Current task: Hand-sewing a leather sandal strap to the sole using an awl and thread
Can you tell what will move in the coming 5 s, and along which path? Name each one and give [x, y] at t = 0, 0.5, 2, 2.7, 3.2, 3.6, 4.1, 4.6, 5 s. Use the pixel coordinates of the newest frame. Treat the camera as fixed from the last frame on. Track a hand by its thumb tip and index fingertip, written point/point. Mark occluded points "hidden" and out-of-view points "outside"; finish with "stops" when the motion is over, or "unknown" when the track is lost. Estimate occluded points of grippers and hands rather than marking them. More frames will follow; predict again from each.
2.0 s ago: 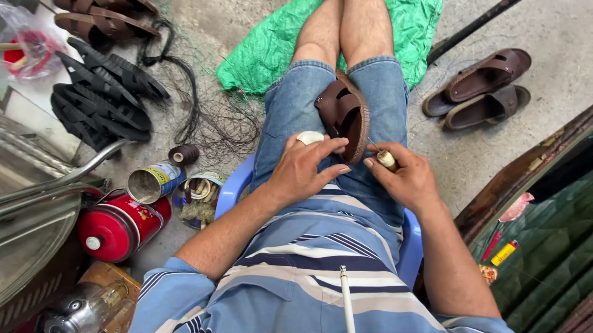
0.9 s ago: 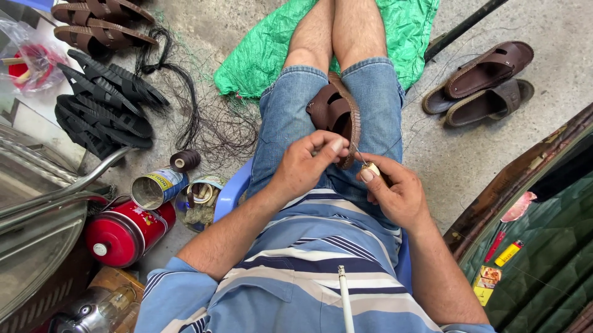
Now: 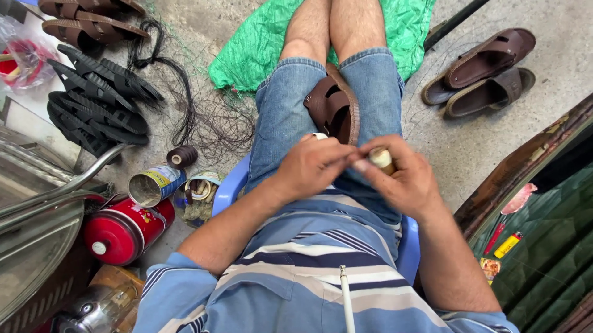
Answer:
wooden-handled awl: [381, 159] [369, 152] [366, 158] [366, 156] [370, 156] [363, 155] [371, 160] [387, 166] [371, 172]
dark sewing thread: [341, 149] [326, 142] [282, 134] stops
left hand: [348, 161]/[357, 151] [293, 133]/[297, 128] [347, 161]/[349, 157] [347, 161]/[350, 156] [347, 161]/[351, 156] [347, 161]/[352, 156] [352, 166]/[351, 163] [344, 159]/[349, 151] [363, 163]/[361, 160]
right hand: [359, 165]/[364, 147] [374, 165]/[360, 150] [372, 171]/[357, 154] [368, 160]/[358, 153] [359, 158]/[358, 148] [350, 157]/[353, 146] [360, 168]/[360, 150] [382, 174]/[379, 142] [362, 178]/[387, 133]

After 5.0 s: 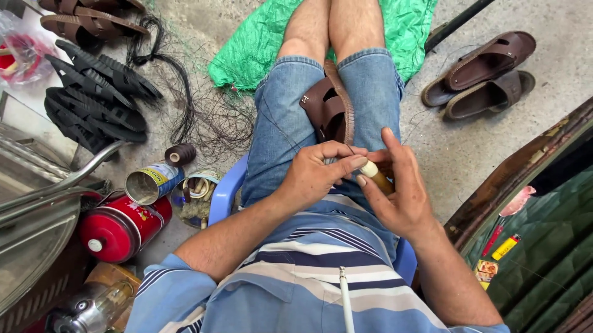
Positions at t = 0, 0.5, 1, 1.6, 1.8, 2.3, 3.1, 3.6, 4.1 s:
wooden-handled awl: [372, 171] [368, 158] [364, 157] [358, 157] [356, 164] [365, 165] [381, 167] [357, 170] [355, 170]
dark sewing thread: [284, 132] [281, 134] [280, 135] [282, 137] [281, 138] [280, 138] [277, 137] [325, 167] hidden
left hand: [363, 161]/[361, 159] [331, 164]/[334, 141] [340, 160]/[342, 154] [343, 163]/[346, 157] [336, 169]/[339, 164] [341, 171]/[347, 167] [330, 164]/[344, 147] [277, 164]/[299, 154] [333, 171]/[333, 166]
right hand: [363, 177]/[389, 131] [370, 168]/[361, 155] [367, 166]/[356, 153] [357, 163]/[352, 155] [355, 172]/[352, 164] [355, 175]/[351, 165] [385, 183]/[373, 163] [358, 179]/[350, 167] [360, 179]/[349, 165]

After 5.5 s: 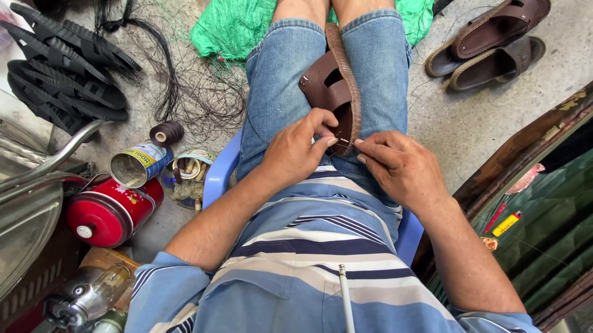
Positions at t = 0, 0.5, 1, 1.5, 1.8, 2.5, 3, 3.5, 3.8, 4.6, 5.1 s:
wooden-handled awl: [362, 147] [362, 150] [399, 171] [385, 160] [366, 165] [382, 159] [386, 151] [415, 137] [372, 151] [367, 146] [365, 142]
dark sewing thread: hidden hidden hidden hidden hidden [328, 146] [327, 144] [325, 143] [324, 141] [272, 122] [260, 114]
left hand: [332, 142]/[335, 123] [336, 151]/[355, 127] [329, 144]/[352, 126] [335, 159]/[347, 127] [317, 163]/[325, 120] [316, 155]/[322, 149] [335, 157]/[339, 133] [279, 128]/[285, 113] [245, 115]/[258, 104] [350, 150]/[352, 147] [326, 158]/[325, 155]
right hand: [362, 156]/[358, 148] [366, 162]/[357, 148] [375, 176]/[380, 131] [365, 154]/[367, 155] [342, 162]/[335, 149] [369, 149]/[368, 125] [359, 148]/[355, 142] [394, 147]/[388, 110] [370, 159]/[361, 142] [373, 157]/[359, 141] [365, 155]/[358, 140]

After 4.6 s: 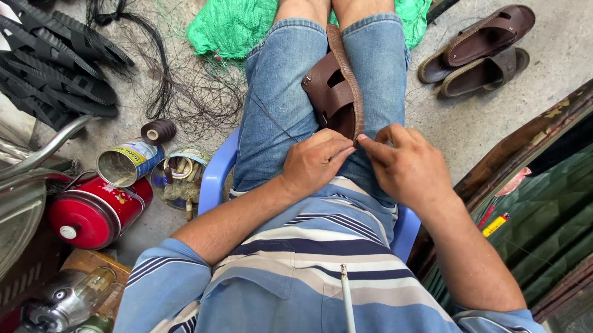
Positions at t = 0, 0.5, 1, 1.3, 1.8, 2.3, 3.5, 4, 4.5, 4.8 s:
wooden-handled awl: [369, 145] [367, 142] [367, 146] [408, 155] [388, 157] [453, 149] [386, 143] [391, 152] [368, 145] [367, 144]
dark sewing thread: [274, 120] [264, 111] [262, 121] [265, 121] [265, 121] [336, 140] hidden hidden [326, 136] [302, 130]
left hand: [352, 150]/[354, 146] [328, 157]/[327, 154] [340, 152]/[357, 127] [343, 138]/[366, 125] [336, 159]/[344, 122] [322, 127]/[325, 127] [320, 152]/[334, 137] [351, 161]/[355, 135] [288, 123]/[288, 115] [341, 147]/[343, 140]
right hand: [374, 156]/[361, 141] [367, 155]/[360, 140] [366, 159]/[358, 141] [407, 170]/[396, 142] [374, 150]/[371, 151] [473, 109]/[480, 114] [364, 143]/[361, 136] [367, 153]/[366, 137] [369, 154]/[360, 138] [371, 155]/[359, 139]

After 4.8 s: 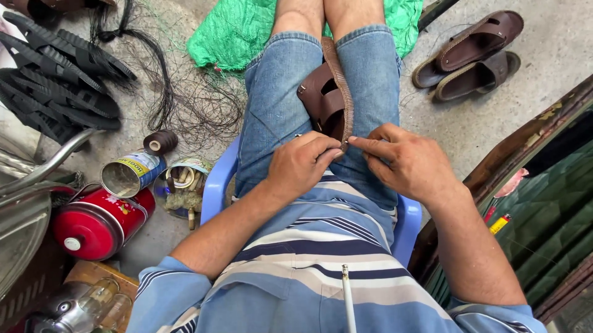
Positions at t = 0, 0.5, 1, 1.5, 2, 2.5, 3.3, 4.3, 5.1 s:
wooden-handled awl: [363, 148] [365, 147] [361, 147] [366, 145] [401, 148] [382, 148] [527, 120] [447, 137] [361, 157]
dark sewing thread: [300, 137] [267, 129] [262, 126] [260, 131] hidden hidden [333, 142] hidden hidden
left hand: [338, 151]/[339, 144] [345, 151]/[348, 147] [338, 152]/[342, 148] [336, 141]/[344, 124] [343, 138]/[362, 122] [329, 165]/[338, 120] [315, 156]/[323, 144] [337, 154]/[339, 129] [330, 164]/[333, 129]
right hand: [367, 159]/[355, 143] [368, 157]/[359, 144] [364, 154]/[355, 143] [363, 153]/[356, 142] [399, 161]/[387, 135] [358, 155]/[357, 153] [508, 117]/[518, 88] [430, 133]/[433, 105] [338, 157]/[342, 146]

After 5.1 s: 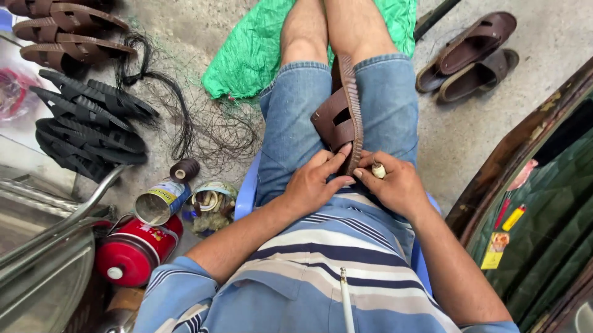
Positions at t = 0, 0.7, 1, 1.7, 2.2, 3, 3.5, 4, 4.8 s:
wooden-handled awl: [378, 169] [448, 138] [388, 161] [373, 163] [372, 164] [368, 163] [366, 158] [371, 162] [391, 179]
left hand: [350, 179]/[350, 147] [296, 140]/[298, 138] [235, 141]/[221, 132] [350, 166]/[350, 162] [351, 166]/[351, 162] [352, 163]/[353, 159] [350, 161]/[352, 156] [354, 167]/[360, 159] [343, 165]/[355, 144]
right hand: [357, 172]/[360, 161] [430, 141]/[432, 116] [394, 175]/[384, 159] [376, 174]/[363, 161] [377, 173]/[364, 161] [371, 167]/[360, 158] [368, 160]/[359, 154] [371, 168]/[362, 157] [398, 185]/[380, 168]

